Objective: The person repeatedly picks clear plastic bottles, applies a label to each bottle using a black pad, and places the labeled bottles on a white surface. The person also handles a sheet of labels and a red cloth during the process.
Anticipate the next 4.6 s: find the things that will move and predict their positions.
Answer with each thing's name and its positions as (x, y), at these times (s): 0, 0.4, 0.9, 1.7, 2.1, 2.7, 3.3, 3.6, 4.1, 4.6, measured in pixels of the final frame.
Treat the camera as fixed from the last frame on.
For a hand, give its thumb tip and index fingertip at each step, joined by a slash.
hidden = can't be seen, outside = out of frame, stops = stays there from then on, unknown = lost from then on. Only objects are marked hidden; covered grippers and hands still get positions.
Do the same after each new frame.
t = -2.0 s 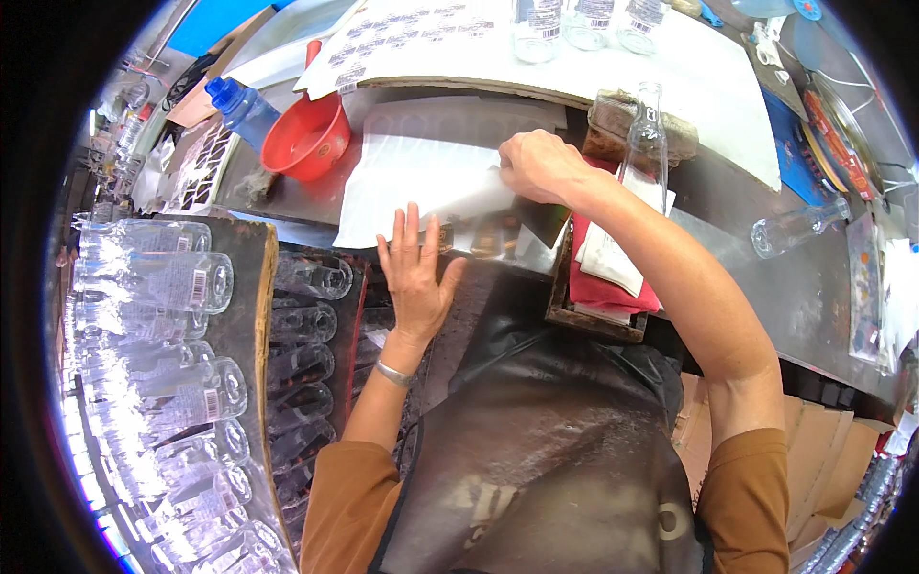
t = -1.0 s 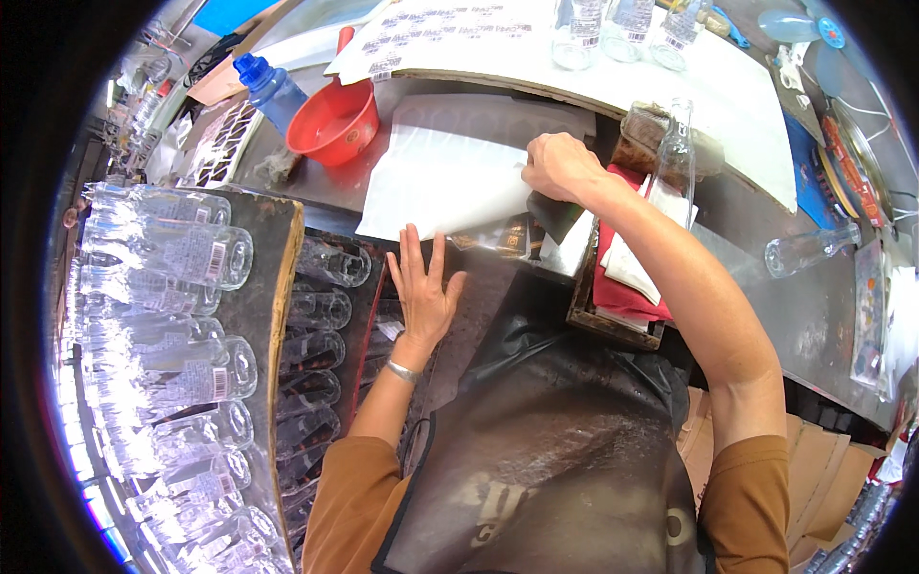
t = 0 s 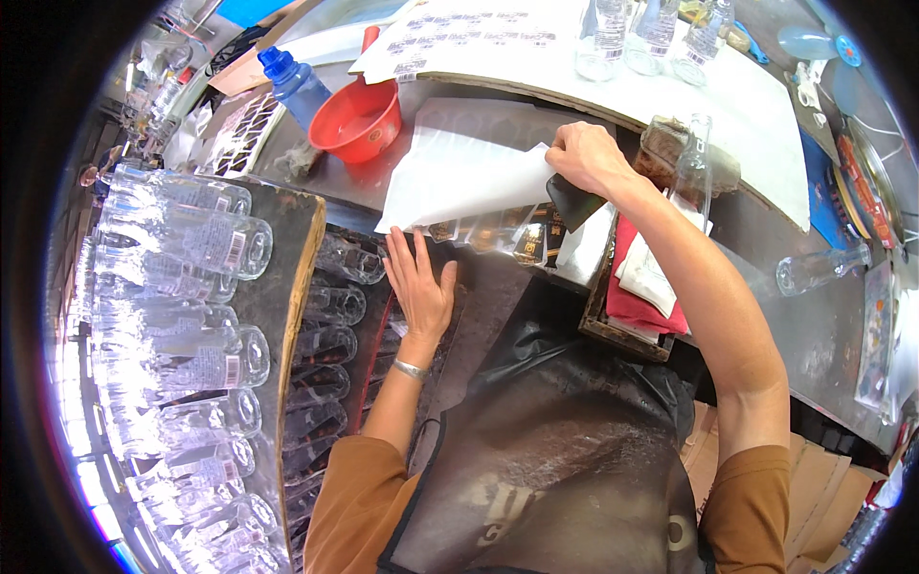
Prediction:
white cover paper sheet: (462, 178) (468, 171) (465, 175) (550, 50) (687, 89) (887, 293) (908, 347) stops
black rubber pad: (573, 202) (576, 198) (571, 196) (646, 190) (702, 188) (823, 304) (867, 375) (841, 392) (810, 406) (785, 375)
left hand: (455, 261)/(414, 229) (441, 240)/(397, 208) (436, 263)/(394, 235) (477, 49)/(484, 29) (741, 63)/(706, 20) (328, 97)/(316, 107) (338, 91)/(345, 87) (428, 78)/(438, 81) (493, 164)/(491, 145) (510, 267)/(520, 247)
right hand: (557, 156)/(558, 155) (559, 152)/(559, 151) (556, 145)/(557, 144) (626, 60)/(629, 50) (691, 87)/(692, 73) unknown

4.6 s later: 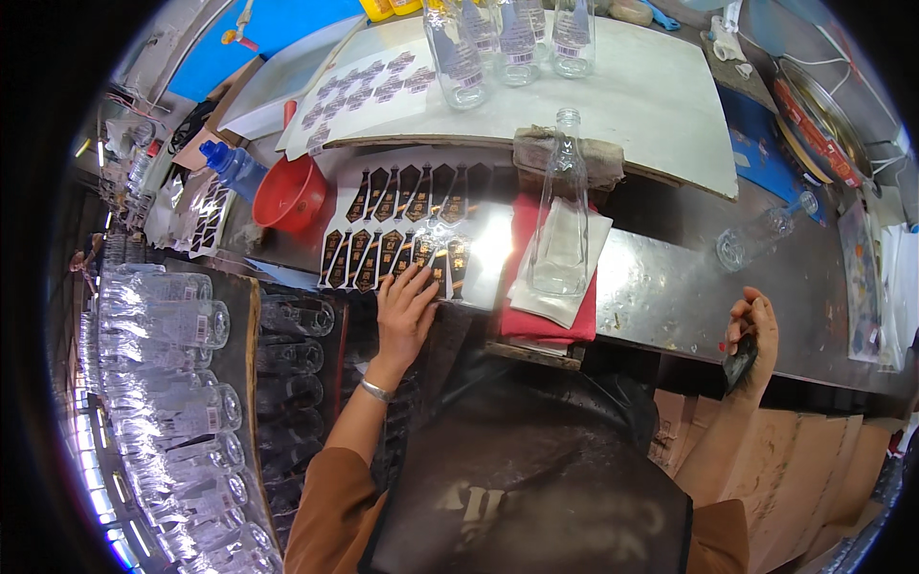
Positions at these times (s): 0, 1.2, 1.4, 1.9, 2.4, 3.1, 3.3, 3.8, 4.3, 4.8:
black rubber pad: (740, 360) (638, 294) (613, 265) (601, 260) (612, 278) (603, 338) (603, 339) (603, 334) (599, 339) (627, 216)
black and gold tie-shaped label: (438, 270) (567, 234) (565, 244) (566, 243) (565, 240) (562, 235) (562, 235) (562, 241) stops
left hand: (433, 303)/(435, 284) (562, 264)/(562, 244) (558, 233)/(561, 181) (556, 234)/(560, 181) (562, 248)/(540, 186) (548, 257)/(536, 206) (547, 257)/(536, 207) (553, 227)/(547, 171) unknown
right hand: (761, 300)/(747, 289) (625, 208)/(610, 214) (591, 179)/(585, 202) (576, 177)/(578, 204) (584, 194)/(577, 210) (576, 258)/(580, 238) (574, 260)/(580, 239) (572, 262)/(580, 242) (568, 265)/(579, 241) (634, 196)/(626, 183)

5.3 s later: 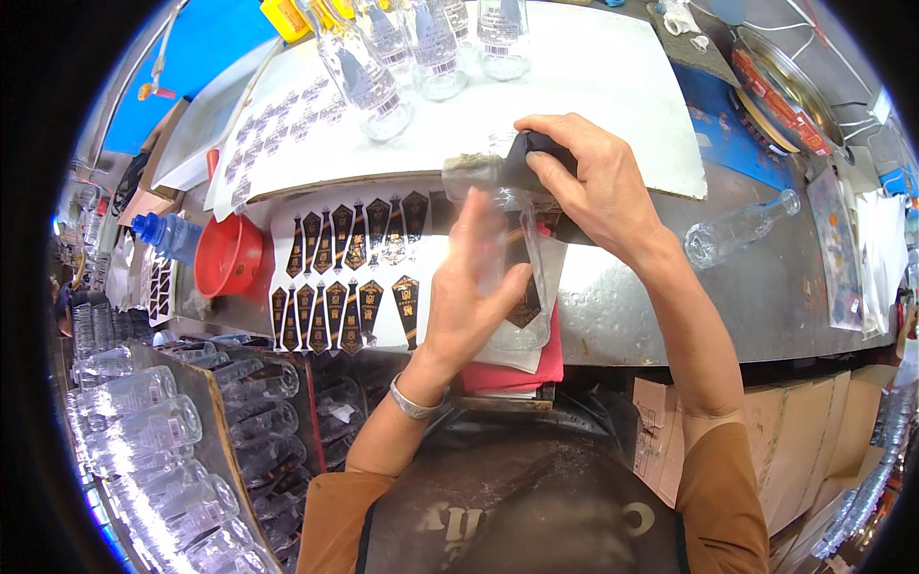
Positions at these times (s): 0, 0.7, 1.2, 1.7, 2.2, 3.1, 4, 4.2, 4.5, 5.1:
black rubber pad: (534, 161) (584, 274) (562, 275) (587, 239) (518, 270) (564, 364) (510, 192) (512, 201) (527, 336) (537, 192)
left hand: (523, 268)/(470, 188) (506, 189)/(505, 218) (492, 195)/(520, 215) (483, 222)/(494, 210) (519, 307)/(474, 227) (517, 342)/(477, 252) (513, 304)/(485, 247) (514, 305)/(481, 246) (458, 260)/(455, 220) (482, 187)/(499, 202)
right hand: (535, 166)/(521, 134) (570, 202)/(555, 226) (517, 196)/(522, 236) (584, 192)/(566, 195) (527, 259)/(512, 244) (582, 364)/(566, 346) (522, 202)/(508, 174) (527, 197)/(511, 177) (543, 320)/(522, 299) (544, 176)/(538, 149)

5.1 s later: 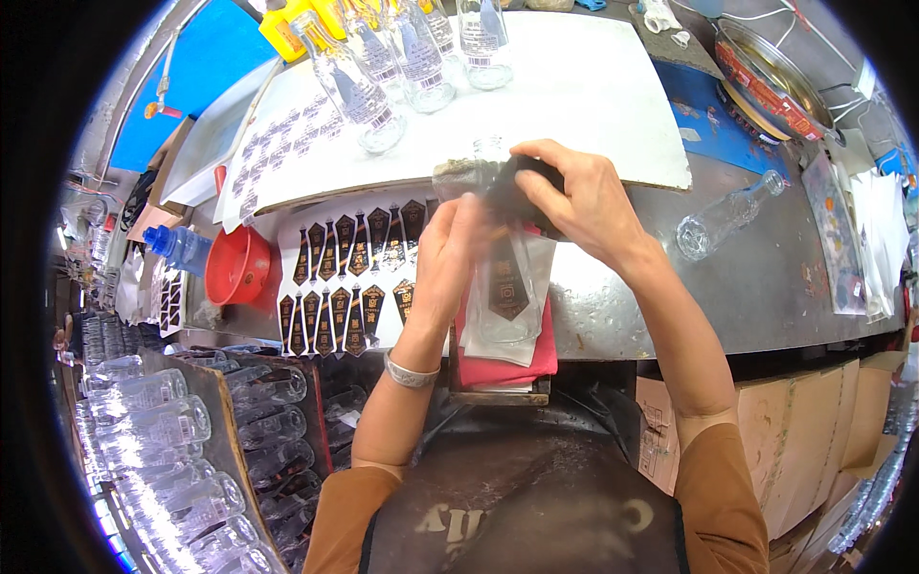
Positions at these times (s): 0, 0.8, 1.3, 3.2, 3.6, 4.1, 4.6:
black rubber pad: (520, 192) (568, 214) (484, 305) (609, 370) (606, 376) (579, 361) (549, 344)
black and gold tie-shaped label: (505, 278) (510, 270) (509, 249) (510, 271) (510, 271) hidden hidden
clear barcode label: hidden hidden hidden (306, 159) (302, 175) (503, 241) (501, 263)
left hand: (469, 190)/(488, 205) (490, 183)/(484, 203) (416, 237)/(431, 232) (337, 178)/(309, 163) (316, 202)/(302, 179) (509, 312)/(512, 253) (486, 288)/(479, 235)
right hand: (525, 177)/(519, 152) (573, 193)/(567, 173) (508, 324)/(485, 317) (593, 307)/(591, 290) (592, 315)/(589, 298) (583, 331)/(577, 310) (523, 278)/(526, 256)

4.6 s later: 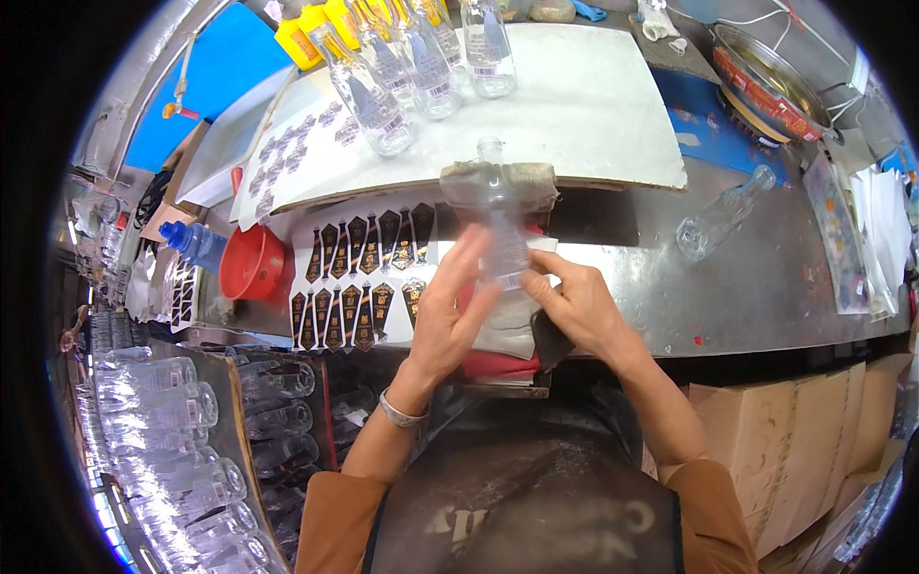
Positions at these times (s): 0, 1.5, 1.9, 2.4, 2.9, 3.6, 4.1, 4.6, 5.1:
black rubber pad: (550, 339) (553, 333) (558, 330) (565, 226) (488, 331) (492, 328) (564, 203) (553, 166) (594, 71)
clear bottle: (501, 247) (506, 247) (505, 246) (506, 247) (512, 248) (509, 251) (499, 257) (507, 254) (551, 167)
clear barcode label: (504, 258) (507, 267) (508, 269) (510, 271) (517, 270) (513, 271) (499, 279) (509, 277) (536, 210)
right hand: (525, 273)/(529, 254) (520, 279)/(528, 255) (532, 268)/(532, 252) (566, 236)/(563, 206) (513, 335)/(491, 324) (511, 302)/(504, 290) (559, 224)/(561, 209) (556, 130)/(537, 137) (553, 81)/(567, 80)

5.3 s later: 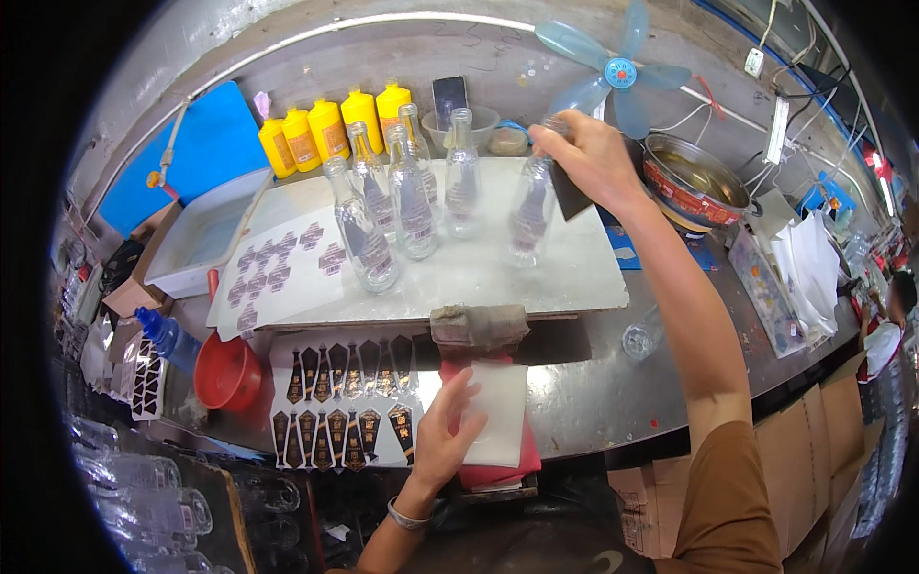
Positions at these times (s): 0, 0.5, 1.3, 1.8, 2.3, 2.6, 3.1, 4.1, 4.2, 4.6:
black rubber pad: (572, 191) (564, 254) (546, 360) (564, 466) (569, 468) (556, 481) (549, 463) (536, 430) (536, 429) (526, 406)
clear bottle: (645, 333) (645, 333) (499, 379) (486, 380) stops
clear barcode label: (527, 230) (518, 213) stops
black and gold tie-shaped label: (369, 430) (369, 430) (369, 430) (369, 430) (369, 430) (369, 443) (479, 451) (499, 406) stops
left hand: (481, 415)/(462, 370) (459, 412)/(450, 377) (501, 409)/(475, 363) (449, 436)/(422, 396) (377, 469)/(372, 457) (350, 450)/(357, 432) (403, 456)/(428, 404) (490, 410)/(487, 365) (489, 412)/(483, 367) (490, 396)/(479, 346)
right hand: (537, 134)/(555, 142) (571, 162)/(594, 136) (513, 307)/(519, 280) (535, 421)/(538, 390) (547, 425)/(544, 406) (527, 434)/(517, 421) (486, 452)/(491, 442) (496, 370)/(502, 357) (495, 371)/(503, 358) (487, 346)/(498, 349)

